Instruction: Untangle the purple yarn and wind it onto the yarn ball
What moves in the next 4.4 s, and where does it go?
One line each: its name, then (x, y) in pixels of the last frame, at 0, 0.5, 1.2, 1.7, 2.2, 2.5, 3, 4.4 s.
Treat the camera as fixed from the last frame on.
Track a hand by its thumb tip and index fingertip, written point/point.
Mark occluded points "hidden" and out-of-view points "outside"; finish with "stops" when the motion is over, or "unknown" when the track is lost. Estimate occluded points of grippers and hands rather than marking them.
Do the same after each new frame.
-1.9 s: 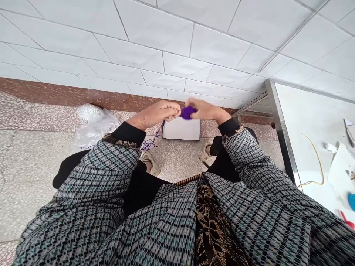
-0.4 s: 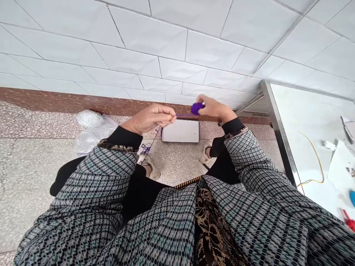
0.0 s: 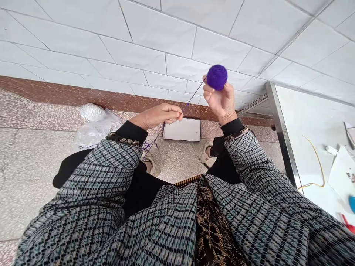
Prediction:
purple yarn ball: (217, 78) (211, 81) (229, 71) (229, 76) (220, 77) (211, 87) (204, 82) (202, 111)
loose tangled purple yarn: (151, 145) (156, 145) (157, 139) (148, 146) (157, 142) (157, 143) (157, 142) (149, 145)
left hand: (182, 117)/(177, 121) (183, 124)/(176, 128) (185, 120)/(175, 122) (183, 113)/(173, 117) (186, 116)/(188, 117) (186, 118)/(186, 120) (185, 122)/(184, 125) (184, 112)/(176, 116)
right hand: (221, 84)/(211, 79) (206, 86)/(210, 79) (226, 77)/(219, 74) (224, 84)/(211, 80) (207, 77)/(212, 79) (205, 92)/(209, 85) (200, 86)/(202, 85) (206, 114)/(191, 104)

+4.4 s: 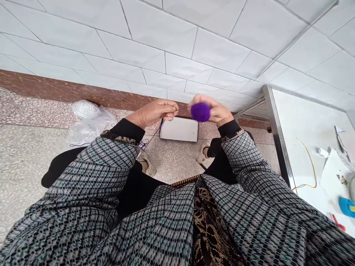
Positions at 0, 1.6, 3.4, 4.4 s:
purple yarn ball: (200, 112) (190, 125) hidden (193, 124)
left hand: (182, 112)/(174, 115) (185, 118)/(176, 120) (175, 129)/(168, 130) (181, 118)/(177, 121)
right hand: (204, 115)/(189, 104) (199, 128)/(190, 115) unknown

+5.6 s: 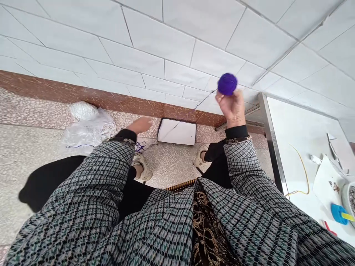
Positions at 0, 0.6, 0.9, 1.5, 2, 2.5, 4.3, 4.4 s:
purple yarn ball: (227, 84) (208, 80) (194, 118) (216, 104) (232, 91) (193, 103) (243, 72) (222, 80)
loose tangled purple yarn: hidden (153, 141) (148, 136) (151, 135) (154, 126) (154, 139) hidden hidden
right hand: (233, 82)/(223, 81) (205, 78)/(210, 78) (200, 119)/(191, 108) (215, 108)/(200, 97) (238, 93)/(223, 82) (192, 106)/(194, 97) (236, 70)/(230, 71) (218, 77)/(212, 74)

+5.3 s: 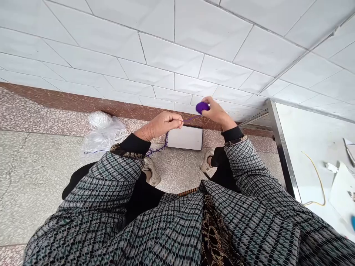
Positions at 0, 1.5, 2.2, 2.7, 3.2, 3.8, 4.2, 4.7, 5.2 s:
purple yarn ball: (202, 108) (214, 102) (282, 88) (281, 86) (194, 104) (196, 127) (209, 119) (197, 123) (193, 129)
loose tangled purple yarn: (156, 150) (160, 142) hidden hidden hidden (153, 152) (152, 153) (155, 151) (157, 149)
left hand: (181, 123)/(176, 129) (186, 118)/(186, 121) unknown
right hand: (202, 113)/(201, 104) (216, 101)/(198, 91) (286, 88)/(278, 83) (284, 82)/(272, 83) (197, 106)/(192, 102) (200, 133)/(191, 121) (216, 119)/(201, 110) (199, 126)/(190, 116) (197, 132)/(189, 120)

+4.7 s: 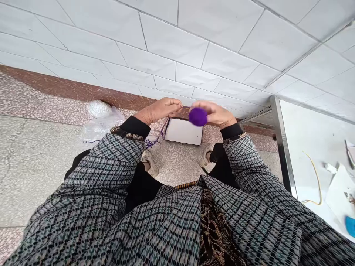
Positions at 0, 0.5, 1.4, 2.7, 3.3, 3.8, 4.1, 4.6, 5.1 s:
purple yarn ball: (198, 117) (194, 123) (233, 82) (275, 74) (293, 81) (203, 97) (203, 90) (185, 121) (190, 125)
loose tangled purple yarn: (154, 140) (155, 139) (150, 143) (155, 140) (144, 140) (154, 142) (166, 136) (152, 142) (157, 143)
left hand: (181, 111)/(178, 115) (183, 113)/(178, 118) (181, 125)/(175, 129) (159, 106)/(158, 108) (117, 98)/(113, 103) unknown
right hand: (200, 120)/(190, 109) (197, 125)/(190, 113) (230, 82)/(235, 81) (274, 78)/(275, 77) (291, 87)/(294, 87) (207, 97)/(202, 89) (199, 90)/(201, 87) (187, 127)/(182, 114) (192, 127)/(188, 116)

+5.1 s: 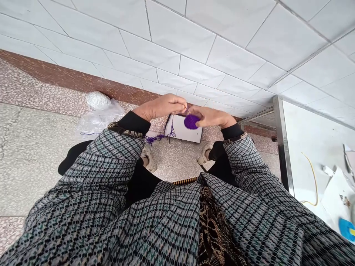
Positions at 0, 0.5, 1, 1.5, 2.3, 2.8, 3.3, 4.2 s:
purple yarn ball: (191, 122) (242, 75) (205, 103) (215, 82) (286, 78) (318, 100) (283, 88) (235, 83)
loose tangled purple yarn: (157, 137) (157, 137) (158, 138) (159, 133) (160, 135) hidden hidden (165, 134)
left hand: (185, 111)/(181, 116) (185, 116)/(179, 118) (187, 118)/(180, 122) (187, 120)/(181, 123) (166, 115)/(156, 121) unknown
right hand: (193, 123)/(190, 112) (238, 77)/(225, 71) (203, 108)/(203, 98) (210, 88)/(210, 82) (289, 84)/(284, 73) (279, 104)/(274, 109) (271, 82)/(260, 76) (229, 83)/(234, 82)

